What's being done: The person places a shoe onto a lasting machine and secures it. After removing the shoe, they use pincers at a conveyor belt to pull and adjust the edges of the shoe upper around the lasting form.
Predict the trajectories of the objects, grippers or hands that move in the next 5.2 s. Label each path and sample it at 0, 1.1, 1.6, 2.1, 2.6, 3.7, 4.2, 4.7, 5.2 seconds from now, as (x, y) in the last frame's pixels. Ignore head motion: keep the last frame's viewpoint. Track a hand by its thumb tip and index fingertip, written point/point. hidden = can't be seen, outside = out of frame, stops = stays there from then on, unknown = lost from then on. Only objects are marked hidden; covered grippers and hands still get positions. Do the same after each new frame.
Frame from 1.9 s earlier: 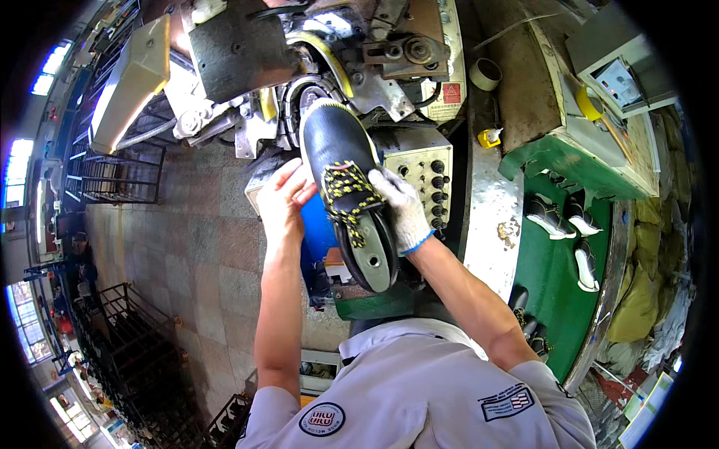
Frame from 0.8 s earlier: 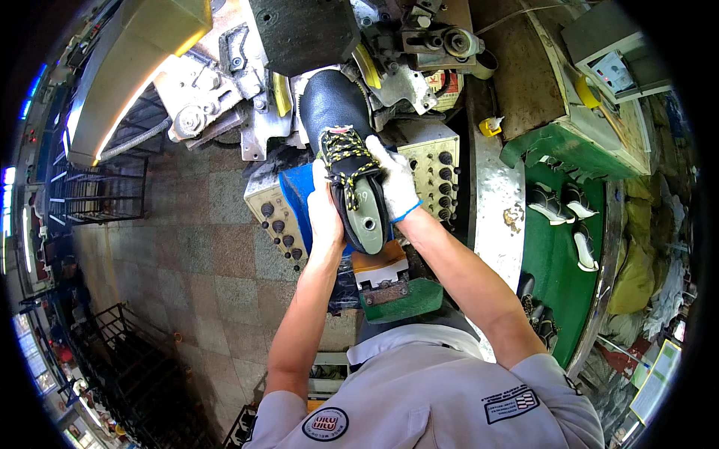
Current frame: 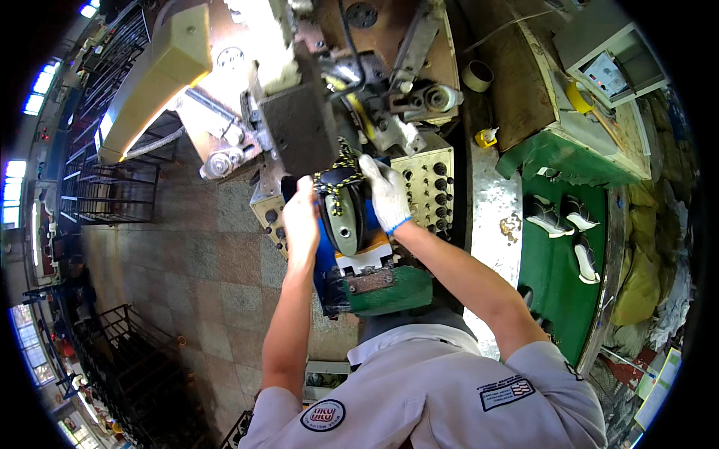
black shoe with yellow laces: (340, 202) hidden hidden (320, 209) hidden hidden hidden hidden hidden
black shoe with yellow laces: (585, 260) (587, 257) (612, 254) (501, 217) (337, 176) (330, 162) (323, 162) (328, 165) (330, 166)
left hand: (305, 182)/(318, 187) (325, 198)/(313, 216) (270, 202)/(261, 210) (310, 249)/(286, 217) (315, 177)/(293, 161) (307, 172)/(336, 168) (291, 171)/(319, 171) (301, 169)/(329, 163) (306, 172)/(334, 166)
right hand: (362, 161)/(358, 161) (581, 247)/(571, 256) (588, 270)/(583, 250) (486, 223)/(456, 211) (367, 170)/(355, 160) (352, 140)/(360, 118) (338, 142)/(356, 122) (355, 151)/(350, 143) (357, 153)/(346, 172)

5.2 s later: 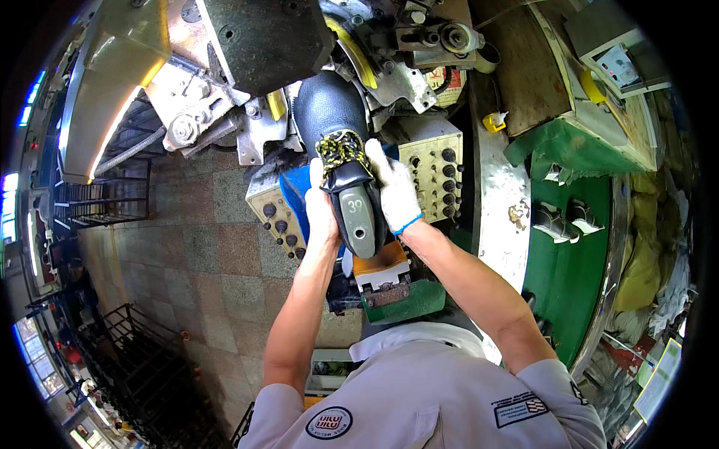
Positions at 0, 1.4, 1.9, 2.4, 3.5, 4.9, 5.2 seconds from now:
black shoe with yellow laces: hidden (371, 260) (321, 258) (431, 251) (551, 311) stops
black shoe with yellow laces: (343, 163) (348, 189) stops
black shoe with yellow laces: (554, 222) (554, 222) (554, 222) (554, 222) (553, 232) (341, 166) (341, 164)
left hand: (310, 164)/(342, 156) (372, 250)/(355, 244) (341, 312)/(306, 311) (474, 265)/(460, 257) (351, 213)/(335, 200) (305, 168)/(335, 163) (309, 167)/(335, 160)
right hand: (369, 143)/(355, 163) (478, 208)/(471, 192) (442, 268)/(441, 226) (510, 261)/(483, 224) (555, 243)/(538, 225) (366, 149)/(357, 146) (367, 145)/(358, 145)

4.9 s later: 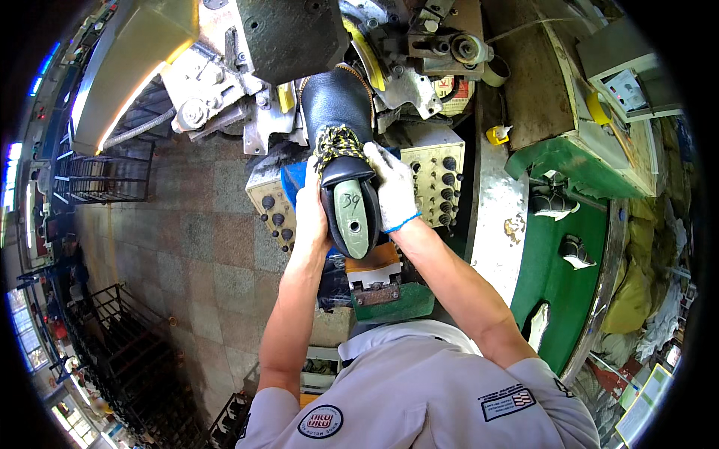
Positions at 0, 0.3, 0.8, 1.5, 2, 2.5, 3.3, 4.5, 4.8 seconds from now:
black shoe with yellow laces: (347, 186) (347, 186) (347, 186) (347, 186) (293, 303) (499, 279) (533, 299) stops
black shoe with yellow laces: (343, 163) (342, 161) (342, 168) (341, 190) stops
black shoe with yellow laces: (576, 251) (576, 251) (576, 251) (576, 251) (576, 251) (576, 251) (575, 268) (390, 217) (369, 196)
left hand: (307, 162)/(337, 161) (311, 162)/(337, 157) (323, 171)/(343, 164) (361, 254)/(343, 237) (303, 316)/(297, 284) (312, 240)/(296, 227) (279, 201)/(261, 202) (327, 148)/(336, 149) (294, 111)/(300, 114)
right hand: (368, 149)/(360, 146) (369, 146)/(361, 145) (368, 151)/(358, 157) (480, 217)/(476, 206) (454, 245)/(435, 213) (518, 249)/(502, 232) (572, 257)/(568, 261) (421, 200)/(395, 192) (404, 176)/(381, 168)

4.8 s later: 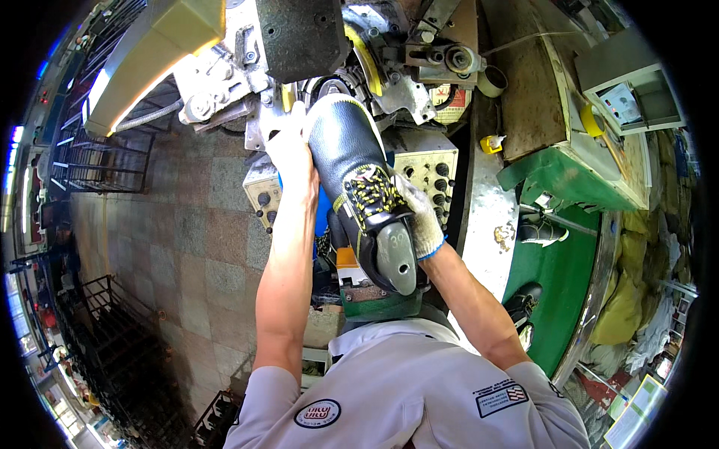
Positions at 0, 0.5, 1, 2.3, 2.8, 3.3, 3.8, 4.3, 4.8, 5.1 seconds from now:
black shoe with yellow laces: (336, 186) (336, 186) (336, 186) (336, 186) (324, 258) (366, 347) (502, 292) (517, 335) stops
black shoe with yellow laces: (362, 193) (339, 165) (340, 162) (338, 177) (338, 177) (338, 177) (343, 196) (351, 179) (498, 331) (529, 364)
left hand: (296, 111)/(301, 113) (309, 159)/(329, 162) (309, 155)/(340, 159) (337, 231)/(318, 220) (343, 242)/(328, 236) (346, 299)/(347, 274) (341, 195)/(304, 181) (329, 163)/(322, 155) (489, 297)/(484, 294) (528, 332)/(527, 326)
right hand: (397, 177)/(375, 169) (367, 150)/(365, 138) (372, 147)/(358, 146) (459, 205)/(439, 192) (468, 212)/(459, 204) (371, 256)/(347, 235) (533, 263)/(524, 257) (525, 296)/(528, 298) (441, 365)/(441, 361) (403, 413)/(396, 416)

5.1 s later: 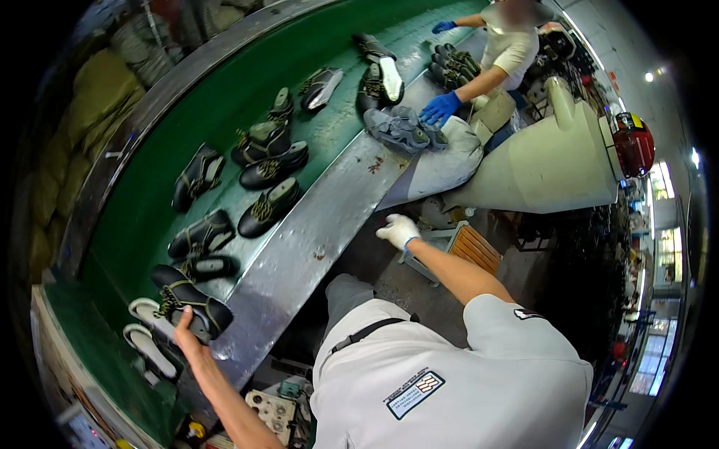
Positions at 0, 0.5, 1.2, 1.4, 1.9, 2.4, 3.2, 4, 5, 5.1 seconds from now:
black shoe with yellow laces: (193, 303) (220, 171) stops
gray shoe with white insole: (419, 127) (413, 121) (432, 95) (425, 93) (399, 104) (319, 114) (211, 299) (184, 333) (269, 238) (275, 240)
left hand: (188, 307)/(188, 302) (196, 242)/(182, 247) (376, 117)/(384, 91) (387, 98)/(407, 67) (356, 92)/(354, 70) (326, 108)/(309, 117) (175, 285)/(187, 292) (169, 323)/(171, 328) (226, 251)/(223, 257) (229, 247)/(223, 255)
right hand: (379, 232)/(389, 218) (427, 146)/(434, 137) (428, 142)/(439, 137) (413, 148)/(425, 136) (397, 153)/(395, 142) (344, 168)/(325, 169) (204, 262)/(196, 259) (182, 324)/(174, 296) (260, 238)/(249, 219) (263, 238)/(250, 218)

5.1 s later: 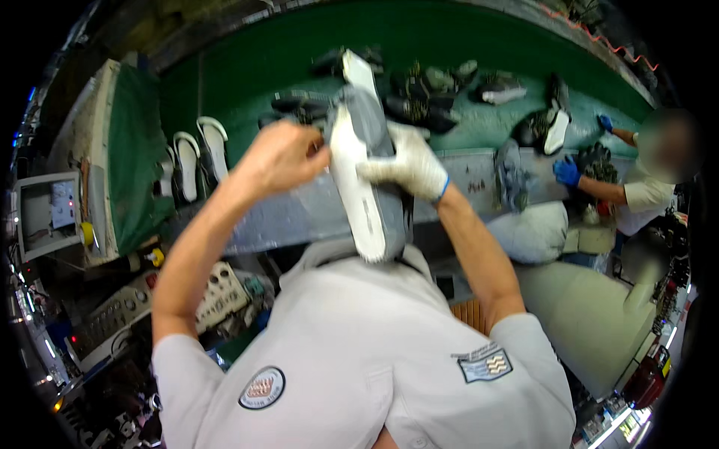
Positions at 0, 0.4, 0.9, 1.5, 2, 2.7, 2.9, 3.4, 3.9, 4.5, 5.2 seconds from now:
gray shoe with white insole: (366, 174) (365, 174) (329, 174) (342, 158) (312, 149) (263, 141) (295, 150) (352, 173) (358, 198) (328, 191) (316, 192)
metal lasting pincers: (79, 184) (79, 184) (79, 184) (79, 184) (75, 166) (195, 139) (195, 128) (261, 134) (268, 180) (241, 170) (234, 140)
left hand: (322, 145)/(310, 146) (321, 147)/(309, 152) (296, 156)/(288, 162) (88, 175)/(87, 180) (84, 170)/(81, 176) (200, 167)/(208, 143) (192, 145)/(203, 111) (228, 134)/(240, 118) (258, 181)/(266, 177) (234, 178)/(241, 154) (224, 137)/(224, 128)
right hand: (358, 165)/(359, 138) (354, 170)/(359, 143) (329, 155)/(320, 144) (333, 140)/(339, 132) (308, 129)/(317, 121) (257, 125)/(272, 110) (286, 134)/(302, 113) (343, 165)/(350, 133) (366, 189)/(346, 140) (329, 183)/(324, 151) (307, 198)/(316, 149)

